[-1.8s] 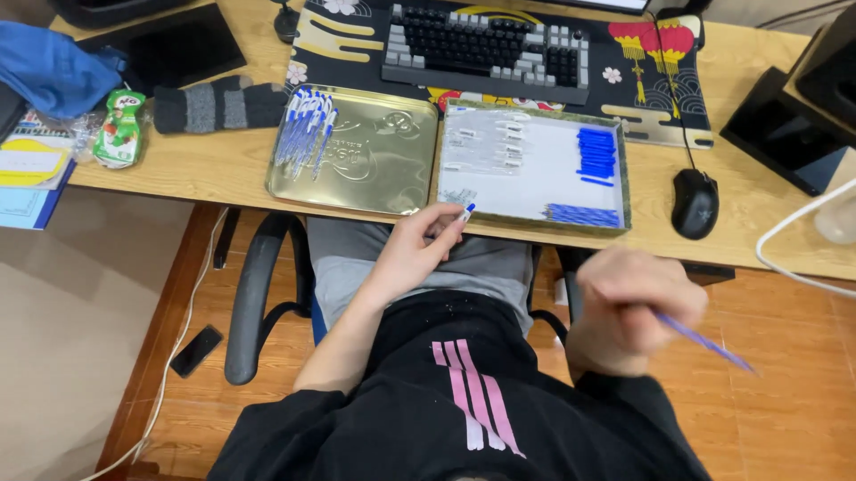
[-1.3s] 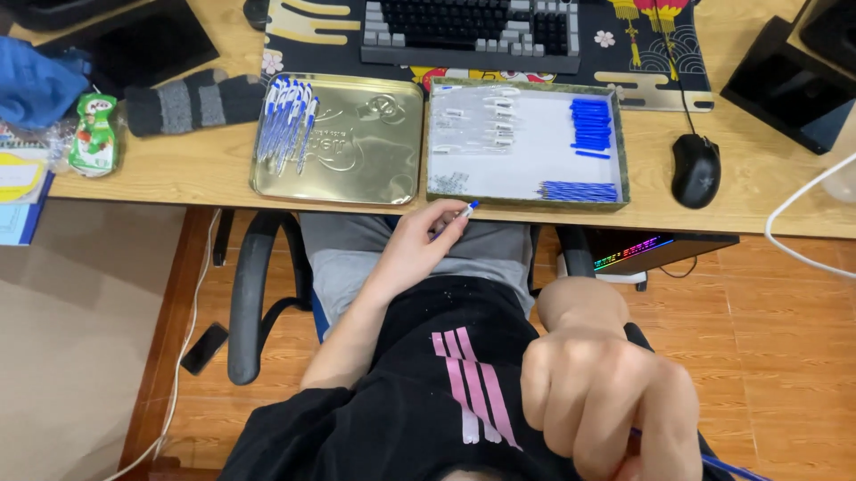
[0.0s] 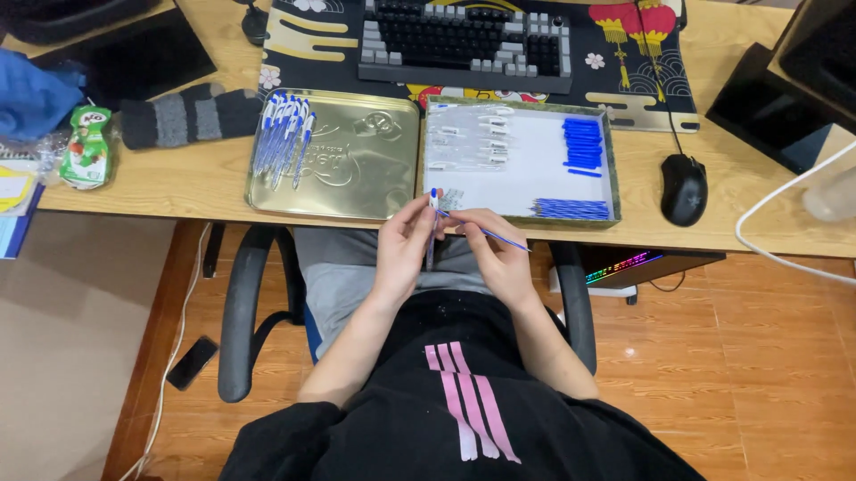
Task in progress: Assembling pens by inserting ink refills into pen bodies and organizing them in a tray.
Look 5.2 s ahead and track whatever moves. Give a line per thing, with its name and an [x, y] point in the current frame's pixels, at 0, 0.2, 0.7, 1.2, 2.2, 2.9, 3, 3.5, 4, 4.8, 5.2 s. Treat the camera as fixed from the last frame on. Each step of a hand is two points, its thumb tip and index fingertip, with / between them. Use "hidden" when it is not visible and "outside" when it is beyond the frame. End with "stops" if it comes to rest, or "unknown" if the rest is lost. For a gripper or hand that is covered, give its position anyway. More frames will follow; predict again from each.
thin blue ink refill: [491, 234] [483, 236] [482, 232] [468, 250] [491, 215] [502, 224] [506, 224] [523, 220] [592, 160] [595, 128] [567, 154]
clear pen barrel with white clip: [432, 230] [436, 220] [435, 227] [428, 218] [441, 226] [442, 235] [444, 233] [454, 234] [460, 234] [464, 236] [463, 247]
blue pen plunger: [433, 194] [420, 195] [417, 202] [408, 199] [435, 202] [464, 217] [467, 217] [481, 213] [564, 155] hidden hidden
left hand: [430, 209]/[437, 193] [426, 208]/[427, 194] [433, 216]/[426, 199] [425, 211]/[417, 195] [447, 226]/[432, 202] [459, 231]/[451, 220] [458, 232]/[452, 221] [466, 237]/[467, 216] [470, 238]/[474, 218] [470, 242]/[476, 223] [465, 241]/[470, 213]
right hand: [465, 222]/[448, 217] [460, 222]/[444, 215] [459, 226]/[444, 227] [445, 232]/[434, 221] [480, 207]/[462, 215] [461, 221]/[458, 211] [462, 220]/[462, 212] [484, 208]/[480, 204] [558, 158]/[554, 153] [583, 151]/[582, 145] [540, 154]/[537, 151]

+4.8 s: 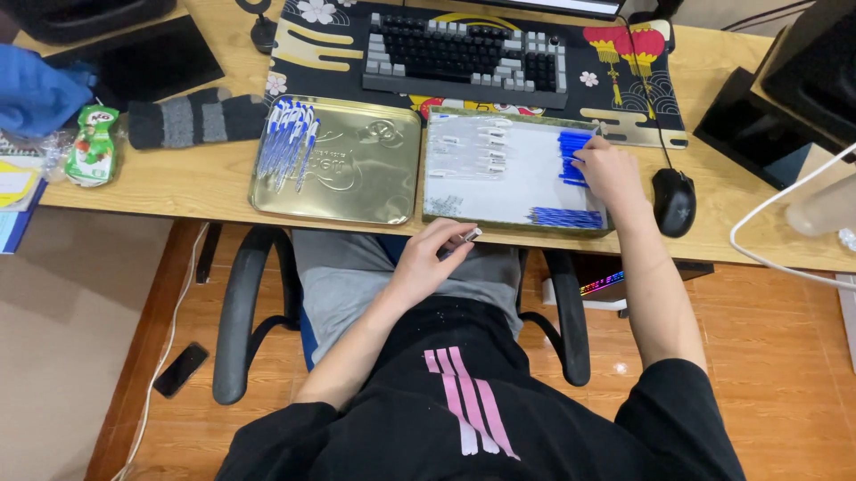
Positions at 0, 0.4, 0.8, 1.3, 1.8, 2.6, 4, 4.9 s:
thin blue ink refill: [587, 142] [562, 164] [490, 252] [549, 228] [529, 220] [583, 144] [499, 145] [476, 174]
clear pen barrel with white clip: [463, 239] [462, 250] [454, 238] [483, 218] [489, 199] [532, 133] hidden hidden
thin blue ink refill: hidden hidden [456, 242] [481, 219] [480, 212] [467, 209] [448, 187] [415, 172]
left hand: [468, 245]/[475, 226] [464, 244]/[469, 217] [446, 224]/[445, 202] [439, 220]/[443, 209] [463, 238]/[465, 224] [457, 234]/[460, 221] [443, 222]/[446, 211] [424, 211]/[428, 199]
right hand: [576, 164]/[575, 158] [536, 163]/[533, 160] [465, 261]/[452, 245] [501, 222]/[500, 208] [481, 210]/[480, 205] [537, 129]/[524, 107] [468, 144]/[456, 144] [462, 188]/[459, 179]

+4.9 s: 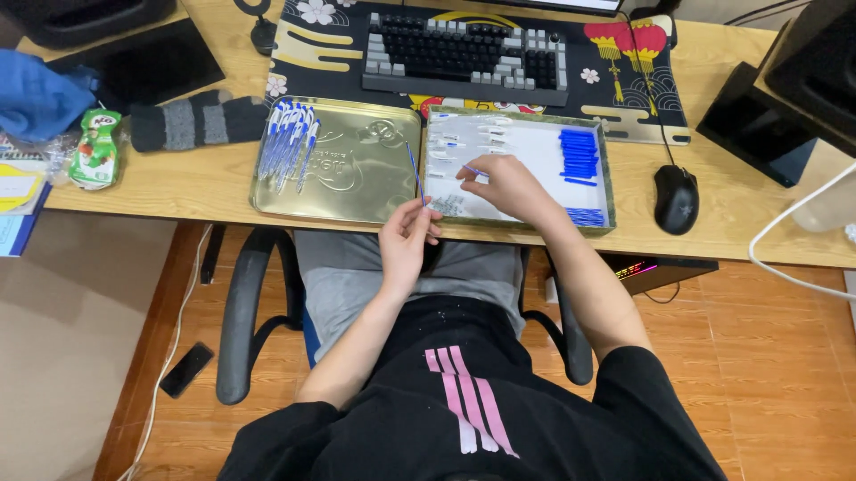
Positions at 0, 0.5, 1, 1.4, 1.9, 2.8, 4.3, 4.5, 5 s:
thin blue ink refill: [477, 172] [459, 188] [465, 181] [471, 189] [542, 187] [570, 200] [546, 205] [539, 194] [500, 222]
thin blue ink refill: [416, 171] [418, 171] [424, 175] [440, 191] [527, 199] [555, 211] hidden hidden hidden
clear pen barrel with white clip: hidden hidden hidden hidden hidden hidden [330, 139] [443, 183] [466, 232]
blue pen plunger: hidden hidden hidden hidden hidden hidden [344, 101] [491, 147] [488, 218]
thin blue ink refill: hidden hidden hidden hidden hidden hidden [328, 148] [440, 186] [443, 208]
left hand: [426, 210]/[429, 198] [425, 210]/[429, 198] [429, 210]/[433, 198] [447, 220]/[449, 212] [450, 223]/[456, 213] [444, 220]/[451, 212] [320, 177]/[317, 174] [417, 208]/[417, 200] [458, 233]/[472, 227]
right hand: [463, 186]/[460, 177] [455, 201]/[452, 198] [460, 193]/[462, 193] [449, 206]/[438, 196] [538, 208]/[535, 201] [576, 220]/[577, 220] [524, 213]/[518, 205] [518, 202]/[508, 177] [467, 228]/[461, 218]

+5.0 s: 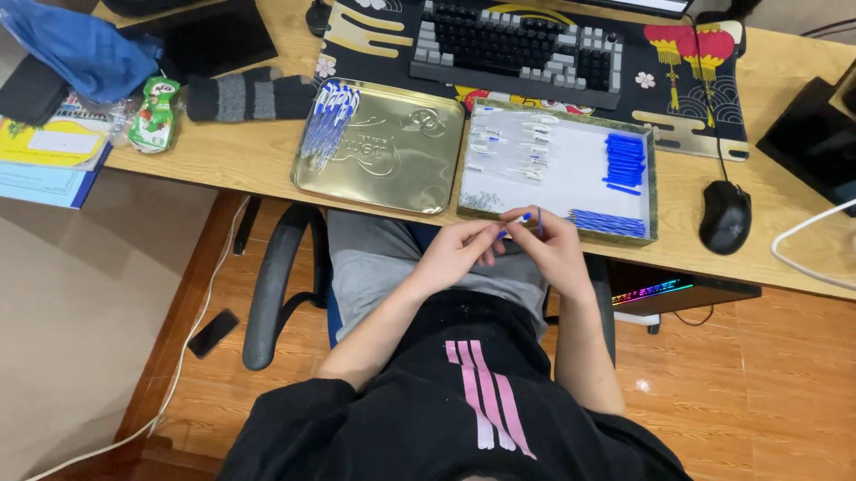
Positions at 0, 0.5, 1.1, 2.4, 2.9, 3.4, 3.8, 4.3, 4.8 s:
thin blue ink refill: [540, 222] [551, 213] [523, 227] [511, 231] [524, 219] [569, 208] [539, 215] [548, 217] [559, 216]
clear pen barrel with white clip: [503, 228] [486, 221] [474, 209] [472, 208] [478, 221] [479, 217] [482, 224] [485, 230] [490, 230]
blue pen plunger: [527, 216] [510, 198] [464, 176] [462, 175] [480, 198] [488, 199] [500, 209] [511, 215] [518, 215]
thin blue ink refill: [482, 202] [483, 224] [477, 217] hidden hidden hidden hidden hidden hidden
left hand: [495, 229]/[509, 225] [481, 209]/[492, 207] [473, 208]/[472, 193] [470, 206]/[467, 195] [483, 221]/[476, 202] [489, 224]/[479, 204] [497, 230]/[485, 218] [500, 235]/[489, 224] [501, 236]/[492, 226]
right hand: [505, 225]/[500, 214] [540, 201]/[519, 213] [506, 216]/[492, 210] [497, 219]/[485, 209] [510, 213]/[496, 212] [566, 198]/[538, 206] [503, 220]/[502, 211] [507, 218]/[511, 209] [518, 215]/[521, 208]

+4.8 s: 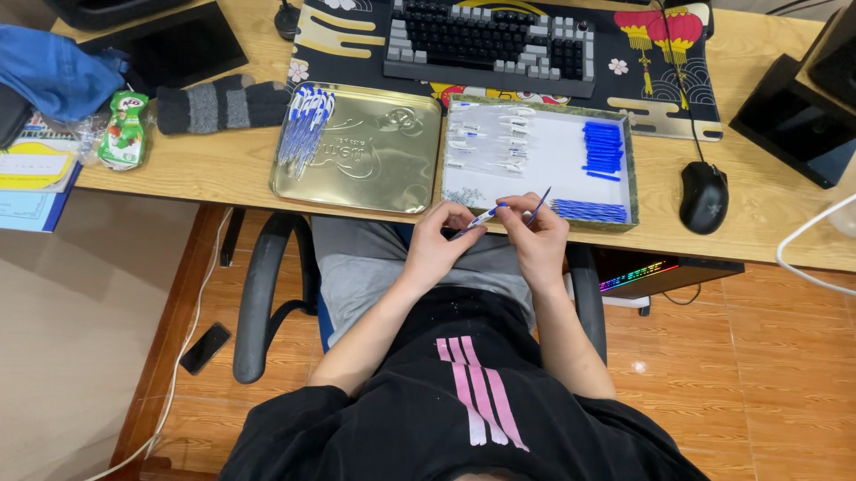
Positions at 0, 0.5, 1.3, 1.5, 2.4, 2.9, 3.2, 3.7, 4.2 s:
thin blue ink refill: [539, 206] [550, 204] [586, 138] [588, 142] [584, 161] [501, 252] [540, 229] [545, 199] [599, 158]
clear pen barrel with white clip: [472, 224] [477, 225] [476, 222] [475, 221] [478, 219] [466, 223] [472, 209] [515, 196] [564, 137]
blue pen plunger: [499, 207] [505, 207] [596, 146] [598, 150] hidden hidden hidden hidden hidden
thin blue ink refill: hidden hidden hidden hidden hidden [469, 230] [478, 215] [507, 199] [504, 202]
left hand: [483, 230]/[474, 220] [486, 233]/[484, 221] [485, 231]/[484, 217] [486, 229]/[482, 215] [487, 231]/[487, 209] [464, 220]/[451, 180] [439, 198]/[436, 181] [470, 211]/[470, 201] [486, 229]/[486, 218]
right hand: [498, 207]/[501, 200] [511, 203]/[508, 196] [595, 148]/[598, 141] [597, 150]/[601, 145] [563, 163]/[562, 167] [480, 264]/[471, 245] [505, 239]/[499, 222] [500, 207]/[500, 194] [546, 150]/[550, 140]

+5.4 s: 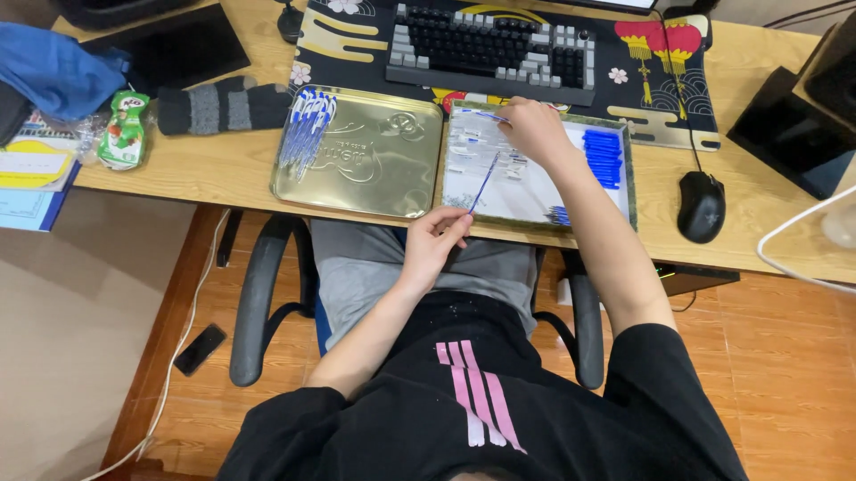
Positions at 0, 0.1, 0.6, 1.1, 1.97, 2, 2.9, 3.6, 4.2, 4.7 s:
thin blue ink refill: [487, 116] [486, 114] [531, 149] [516, 149] [469, 181] [469, 181] [564, 175] [587, 199] [595, 191] [587, 185]
thin blue ink refill: [484, 183] [485, 183] [471, 182] [467, 175] [466, 174] [466, 173] [555, 190] [580, 212] hidden hidden
left hand: [469, 219]/[470, 211] [470, 219]/[470, 212] [461, 214]/[461, 209] [457, 212]/[457, 206] [456, 211]/[456, 206] [456, 211]/[456, 206] [457, 212]/[465, 209] [461, 213]/[468, 212] [371, 150]/[370, 149] [329, 148]/[321, 143]
right hand: [501, 125]/[498, 118] [502, 126]/[499, 117] [496, 163]/[482, 159] [488, 168]/[482, 155] [466, 194]/[465, 192] [466, 194]/[465, 193] [563, 198]/[565, 195] [590, 215]/[590, 216] [593, 213]/[596, 210] [578, 199]/[576, 191]

